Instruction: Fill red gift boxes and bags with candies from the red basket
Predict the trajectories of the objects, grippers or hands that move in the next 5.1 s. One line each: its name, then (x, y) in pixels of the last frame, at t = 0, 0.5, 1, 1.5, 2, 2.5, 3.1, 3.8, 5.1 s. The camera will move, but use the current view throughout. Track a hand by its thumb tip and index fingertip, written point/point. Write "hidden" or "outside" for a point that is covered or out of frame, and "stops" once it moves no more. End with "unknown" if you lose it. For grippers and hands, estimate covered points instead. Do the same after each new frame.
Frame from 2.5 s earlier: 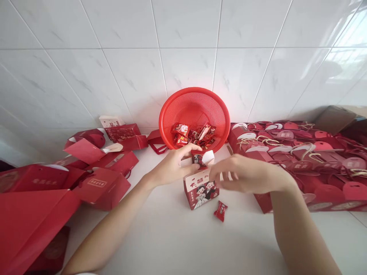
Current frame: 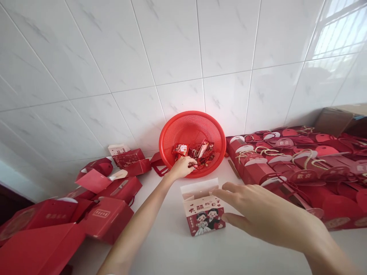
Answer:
bride-and-groom gift box (full figures): (204, 213) (204, 213) (204, 210) (205, 211) (201, 221) (201, 211) (211, 212) (211, 197) (212, 196)
left hand: (193, 168)/(198, 166) (204, 166)/(204, 165) (204, 165)/(205, 167) (197, 158)/(199, 155) (197, 163)/(196, 160) (192, 161)/(192, 156) (209, 202)/(221, 209) (201, 181)/(204, 162) (203, 178)/(206, 177)
right hand: (226, 211)/(216, 204) (229, 212)/(217, 202) (228, 211)/(218, 200) (228, 210)/(217, 199) (238, 255)/(216, 247) (231, 239)/(217, 230) (230, 213)/(221, 213) (226, 188)/(220, 182) (226, 176)/(228, 182)

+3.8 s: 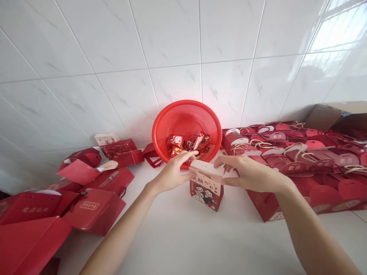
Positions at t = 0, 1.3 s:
left hand: (197, 172)/(200, 153) (199, 169)/(201, 168)
right hand: (222, 178)/(215, 173) (221, 167)/(223, 173)

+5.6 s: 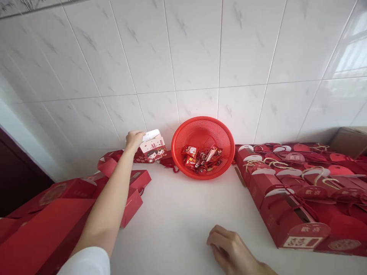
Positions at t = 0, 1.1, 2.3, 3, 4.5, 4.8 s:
red and cream gift box with two cartoon faces: (153, 146) (202, 199) (207, 196) (193, 203) stops
left hand: (146, 133)/(148, 136) (202, 182)/(202, 185) (207, 168)/(207, 169) (197, 165)/(200, 163) (202, 158)/(198, 163) (202, 160)/(198, 164)
right hand: (215, 246)/(208, 253) (213, 178)/(211, 184) (217, 174)/(217, 184) (206, 185)/(210, 197) (211, 174)/(211, 176) (198, 167)/(202, 169)

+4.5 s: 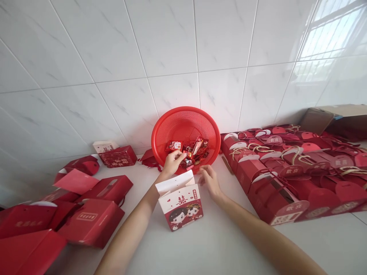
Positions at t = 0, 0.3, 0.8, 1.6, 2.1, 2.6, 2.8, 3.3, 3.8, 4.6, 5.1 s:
handful of wrapped candies: hidden (188, 161) (191, 166) (196, 166) (195, 168) (194, 167) (194, 169) (194, 170) (194, 170) (201, 168) (198, 169)
red and gold snack packet: (176, 155) (176, 155) (176, 155) (176, 155) (176, 155) (176, 155) (176, 155) (176, 157) (176, 156) (187, 159) (184, 154)
left hand: (188, 153)/(184, 159) (188, 155)/(184, 159) (173, 152)/(174, 150) (181, 153)/(183, 150) (193, 172)/(194, 169) (192, 170)/(190, 170) (186, 166)/(185, 168) (173, 161)/(172, 156) (174, 156)/(177, 150) (180, 159)/(184, 153) (174, 153)/(177, 148)
right hand: (199, 168)/(199, 170) (184, 164)/(189, 164) (192, 166)/(195, 166) (194, 165)/(193, 164) (191, 166)/(194, 166) (190, 165)/(195, 171) (189, 169)/(194, 173) (187, 174)/(188, 171) (186, 172)/(186, 171) (194, 161)/(195, 163) (190, 165)/(192, 168)

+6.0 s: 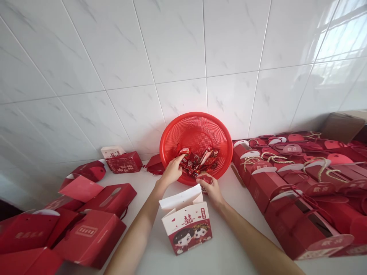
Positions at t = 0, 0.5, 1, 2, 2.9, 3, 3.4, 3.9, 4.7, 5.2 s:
pale pink snack packet: (205, 156) (205, 156) (205, 156) (205, 156) (205, 156) (205, 156) (205, 156) (205, 156) (205, 156) (199, 151)
left hand: (178, 167)/(186, 153) (182, 175)/(191, 167) (187, 165)/(189, 164) (196, 182)/(200, 174) (198, 173)/(202, 173) (197, 171)/(201, 166) (193, 167)/(196, 161) (189, 166)/(191, 163) (203, 163)/(203, 159) (190, 153)/(192, 153)
right hand: (196, 179)/(198, 179) (198, 178)/(199, 178) (209, 171)/(201, 175) (210, 176)/(207, 174) (210, 174)/(206, 174) (210, 174)/(206, 174) (209, 175)/(205, 173) (210, 174)/(205, 173) (205, 177)/(202, 177) (206, 177)/(201, 176)

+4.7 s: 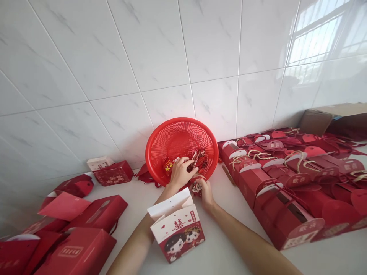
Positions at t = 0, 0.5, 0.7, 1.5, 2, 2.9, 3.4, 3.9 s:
pale pink snack packet: (195, 159) (189, 154) (183, 151) (180, 158) hidden hidden hidden hidden
orange-red wrapped candy: hidden hidden hidden hidden (192, 161) (193, 172) (194, 173) (191, 180)
left hand: (194, 166)/(194, 162) (181, 156)/(184, 156) (175, 153)/(177, 151) (197, 163)/(200, 156) (191, 159)/(194, 150) (192, 171)/(194, 158) (176, 154)/(179, 146) (187, 159)/(192, 158)
right hand: (196, 179)/(193, 180) (197, 179)/(193, 179) (197, 179)/(193, 179) (197, 179)/(193, 179) (201, 173)/(194, 178) (192, 173)/(196, 176) (193, 174)/(196, 176) (190, 178)/(194, 180)

